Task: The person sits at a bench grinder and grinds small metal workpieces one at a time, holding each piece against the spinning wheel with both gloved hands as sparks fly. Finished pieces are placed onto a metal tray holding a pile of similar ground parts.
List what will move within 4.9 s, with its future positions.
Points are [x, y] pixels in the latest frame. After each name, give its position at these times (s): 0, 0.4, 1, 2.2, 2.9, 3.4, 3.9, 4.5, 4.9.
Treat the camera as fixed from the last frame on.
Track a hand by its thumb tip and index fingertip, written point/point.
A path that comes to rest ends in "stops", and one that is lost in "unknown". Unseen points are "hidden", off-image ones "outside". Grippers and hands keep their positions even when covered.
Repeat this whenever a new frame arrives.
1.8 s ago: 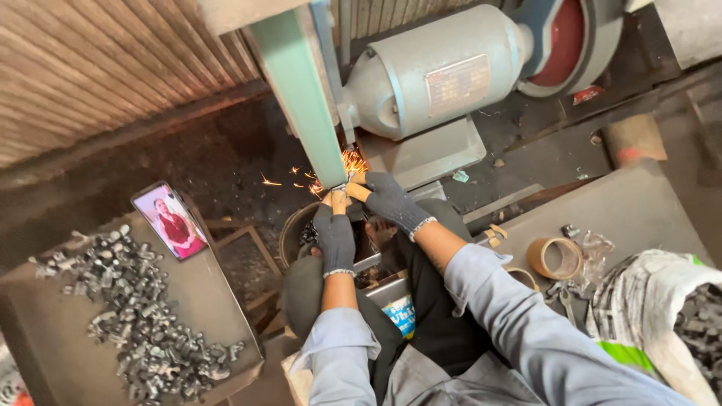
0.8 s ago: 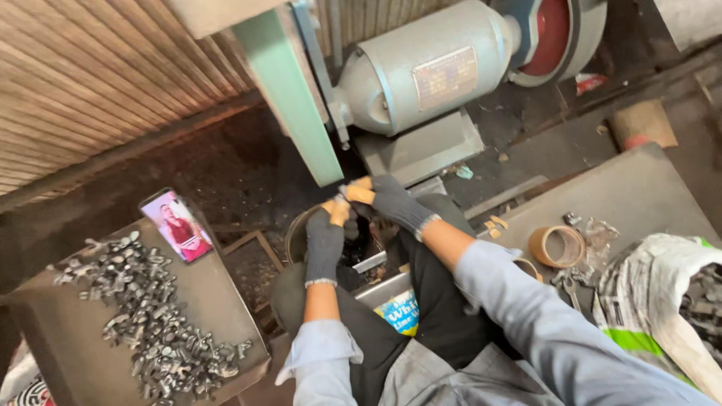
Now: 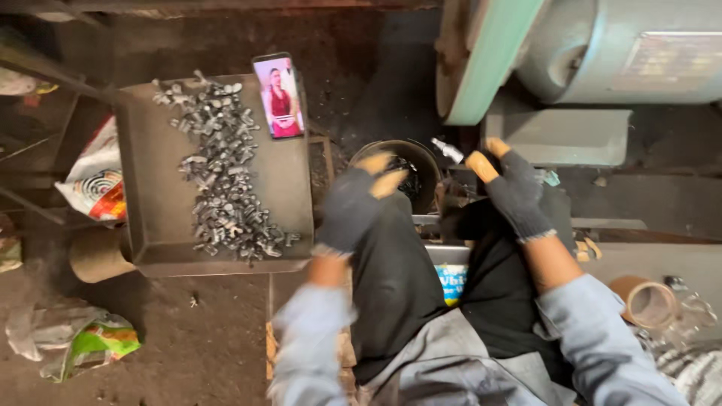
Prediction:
small metal workpiece: hidden hidden [440, 188] [447, 141] [454, 152] [458, 134] [465, 134] [476, 138] [455, 163]
left hand: [391, 187]/[382, 169] [276, 248]/[274, 241] [443, 207]/[436, 190] [438, 152]/[436, 142] [446, 161]/[446, 148] [454, 151]/[452, 145] [456, 144]/[462, 139] [471, 154]/[469, 151] [448, 172]/[451, 161]
right hand: [472, 159]/[485, 143] [413, 227]/[413, 207] [449, 196]/[435, 190] [460, 154]/[451, 142] [463, 162]/[463, 147] [471, 141]/[465, 141] [471, 145]/[466, 139] [487, 149]/[476, 152] [467, 170]/[458, 173]

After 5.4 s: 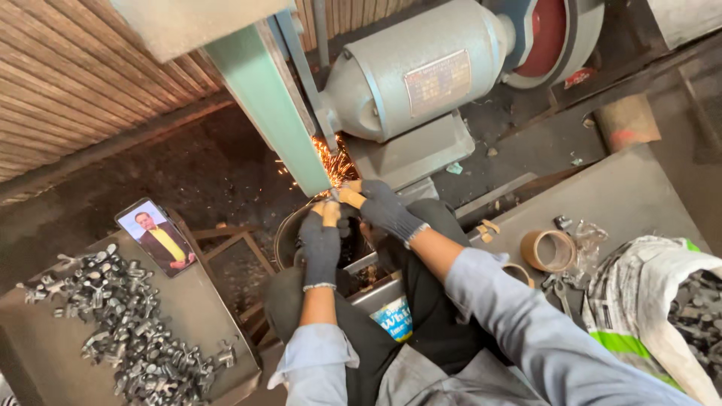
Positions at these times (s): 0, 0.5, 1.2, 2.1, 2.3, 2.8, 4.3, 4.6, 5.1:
small metal workpiece: [333, 194] [329, 211] hidden hidden hidden hidden hidden hidden hidden
small metal workpiece: [226, 355] [226, 355] hidden [319, 205] [321, 204] [324, 196] [349, 205] [341, 212] [328, 195]
left hand: [330, 203]/[336, 204] [275, 266]/[264, 255] [355, 279]/[349, 264] [325, 214]/[331, 208] [325, 216]/[322, 204] [328, 206]/[332, 201] [352, 214]/[342, 197] [341, 218]/[342, 207] [331, 202]/[338, 202]
right hand: [342, 191]/[340, 192] [350, 214]/[354, 194] [352, 238]/[344, 243] [325, 204]/[331, 204] [332, 209]/[328, 202] [333, 199]/[337, 198] [360, 202]/[356, 205] [350, 216]/[345, 219] [339, 197]/[338, 202]

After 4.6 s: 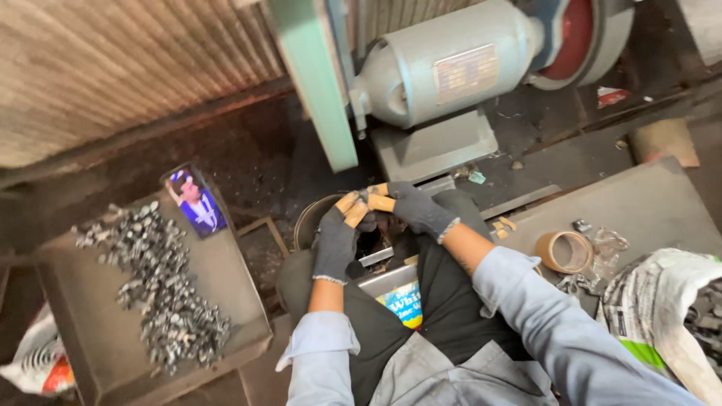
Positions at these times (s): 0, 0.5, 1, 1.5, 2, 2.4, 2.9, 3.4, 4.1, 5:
small metal workpiece: [363, 197] [352, 182] [362, 191] hidden hidden hidden hidden hidden hidden hidden
small metal workpiece: hidden hidden hidden hidden [370, 229] [349, 178] [349, 188] [357, 214] [343, 189] [362, 183]
left hand: [362, 203]/[364, 194] [354, 189]/[360, 190] [319, 214]/[308, 207] [205, 265]/[195, 268] [375, 244]/[360, 231] [350, 196]/[349, 192] [353, 201]/[349, 191] [369, 228]/[362, 221] [347, 202]/[349, 194] [355, 197]/[349, 185]
right hand: [371, 201]/[366, 204] [363, 184]/[361, 189] [376, 193]/[381, 175] [347, 270]/[343, 247] [377, 237]/[368, 234] [352, 183]/[348, 183] [357, 191]/[356, 184] [365, 217]/[358, 209] [352, 191]/[352, 191] [374, 186]/[368, 174]

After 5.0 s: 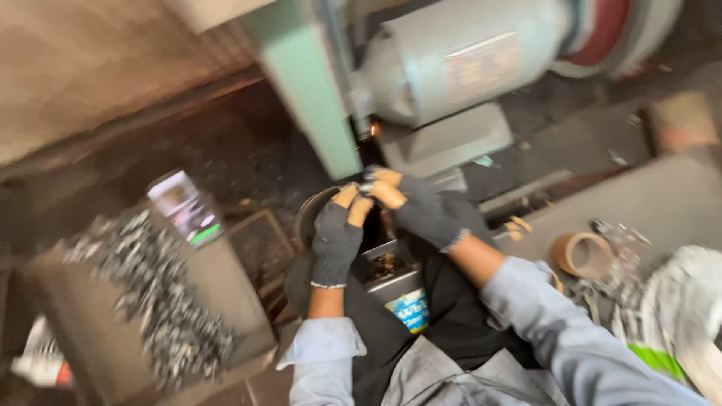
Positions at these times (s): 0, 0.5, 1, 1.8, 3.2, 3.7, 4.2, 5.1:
small metal workpiece: [364, 184] [368, 225] [372, 195] [375, 177] [366, 169] [352, 230] hidden hidden
left hand: [357, 201]/[350, 187] [233, 211]/[219, 202] [366, 205]/[367, 193] [375, 192]/[375, 185] [362, 179]/[371, 183] [200, 277]/[192, 276] [207, 290]/[192, 279] [354, 198]/[354, 189]
right hand: [377, 187]/[370, 173] [377, 230]/[370, 215] [379, 204]/[375, 203] [386, 182]/[380, 187] [377, 174]/[377, 176] [375, 232]/[373, 211] [365, 280]/[364, 272] [357, 193]/[351, 184]

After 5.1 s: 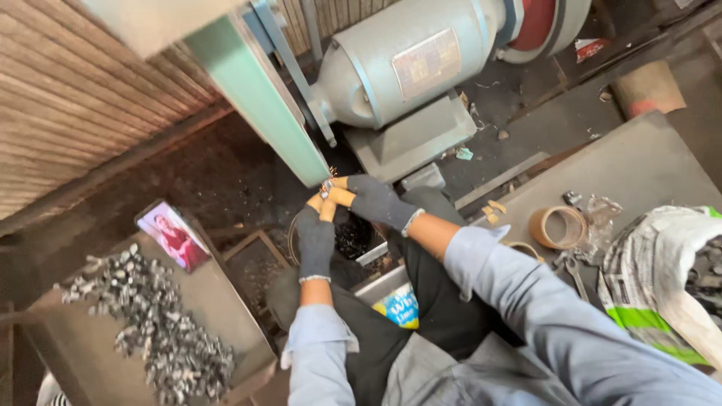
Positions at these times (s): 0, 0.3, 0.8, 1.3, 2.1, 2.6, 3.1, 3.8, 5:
small metal workpiece: [326, 187] [328, 196] [327, 192] [335, 180] [339, 183] [355, 215] [328, 187] [333, 211] hidden
left hand: [333, 204]/[333, 195] [330, 205]/[334, 201] [329, 203]/[329, 193] [339, 195]/[340, 186] [335, 189]/[343, 185] [354, 220]/[342, 206] [329, 197]/[337, 198] [259, 254]/[255, 244] [280, 255]/[267, 246]
right hand: [334, 198]/[329, 191] [330, 195]/[336, 196] [335, 197]/[327, 190] [344, 185]/[342, 185] [345, 184]/[345, 186] [365, 215]/[359, 213] [336, 185]/[334, 187] [365, 202]/[368, 183] [332, 241]/[321, 244]

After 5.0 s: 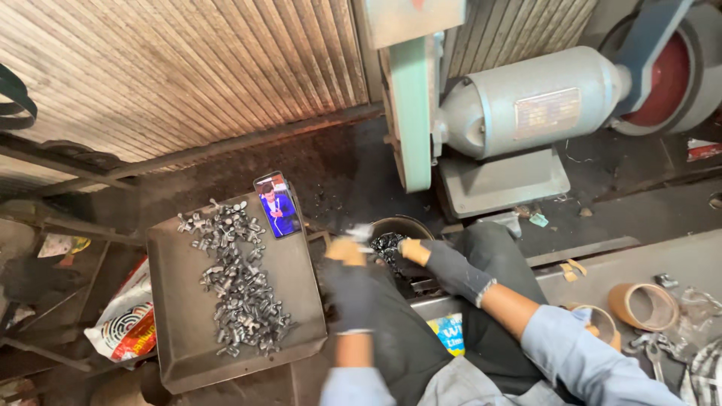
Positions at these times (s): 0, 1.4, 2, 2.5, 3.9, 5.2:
small metal workpiece: [359, 233] [419, 207] [425, 201] [432, 210] [415, 205] hidden
left hand: [356, 251]/[347, 240] [416, 219]/[415, 211] [424, 212]/[426, 209] [427, 220]/[429, 213] [415, 215]/[419, 220] [291, 253]/[277, 244]
right hand: [408, 252]/[396, 253] [427, 211]/[419, 210] [429, 206]/[430, 206] [437, 216]/[435, 208] [425, 205]/[422, 209] [411, 281]/[413, 285]

